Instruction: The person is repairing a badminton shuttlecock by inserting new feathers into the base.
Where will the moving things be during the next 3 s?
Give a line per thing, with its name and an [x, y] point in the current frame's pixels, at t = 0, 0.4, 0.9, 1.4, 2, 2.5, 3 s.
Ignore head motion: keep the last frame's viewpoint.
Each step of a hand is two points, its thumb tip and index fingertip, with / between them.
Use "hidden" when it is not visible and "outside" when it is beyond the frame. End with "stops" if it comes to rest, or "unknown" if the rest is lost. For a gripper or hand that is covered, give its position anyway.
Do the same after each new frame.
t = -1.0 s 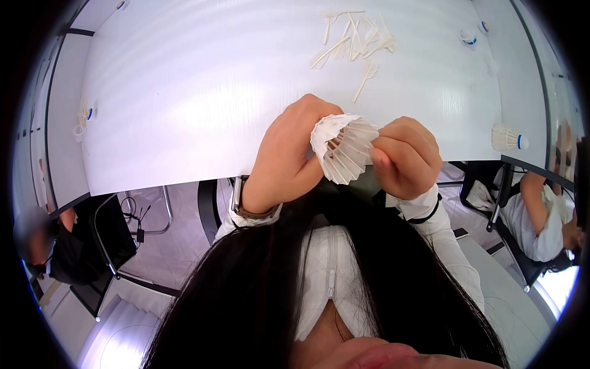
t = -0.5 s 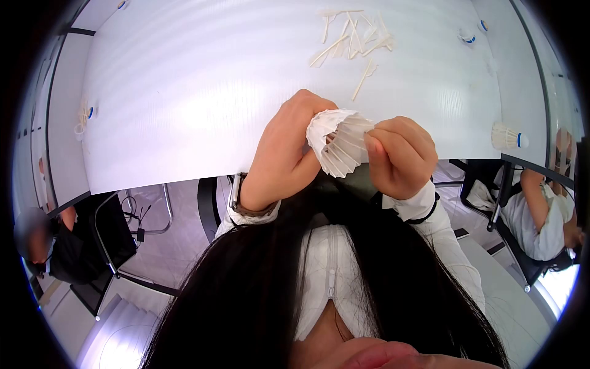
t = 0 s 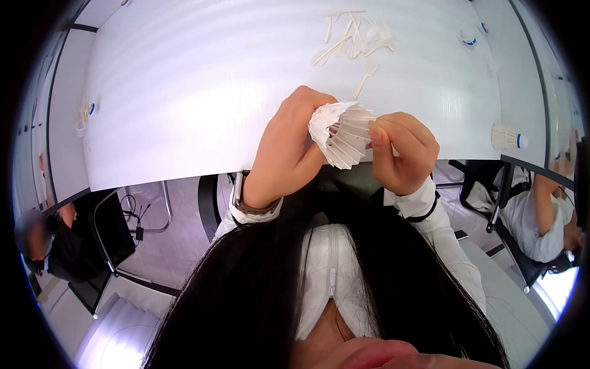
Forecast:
white feather shuttlecock with blue band: [340, 134] [340, 133] [338, 131] [343, 132] [341, 142] [363, 106] [329, 122]
left hand: [331, 133]/[336, 111] [329, 131]/[337, 109] [328, 130]/[336, 109] [329, 136]/[353, 101] [327, 136]/[356, 104] [314, 131]/[298, 57] [319, 117]/[332, 92]
right hand: [365, 125]/[372, 131] [370, 124]/[373, 132] [366, 126]/[370, 136] [379, 136]/[389, 131] [355, 143]/[373, 154] [382, 123]/[382, 127] [365, 141]/[362, 120]

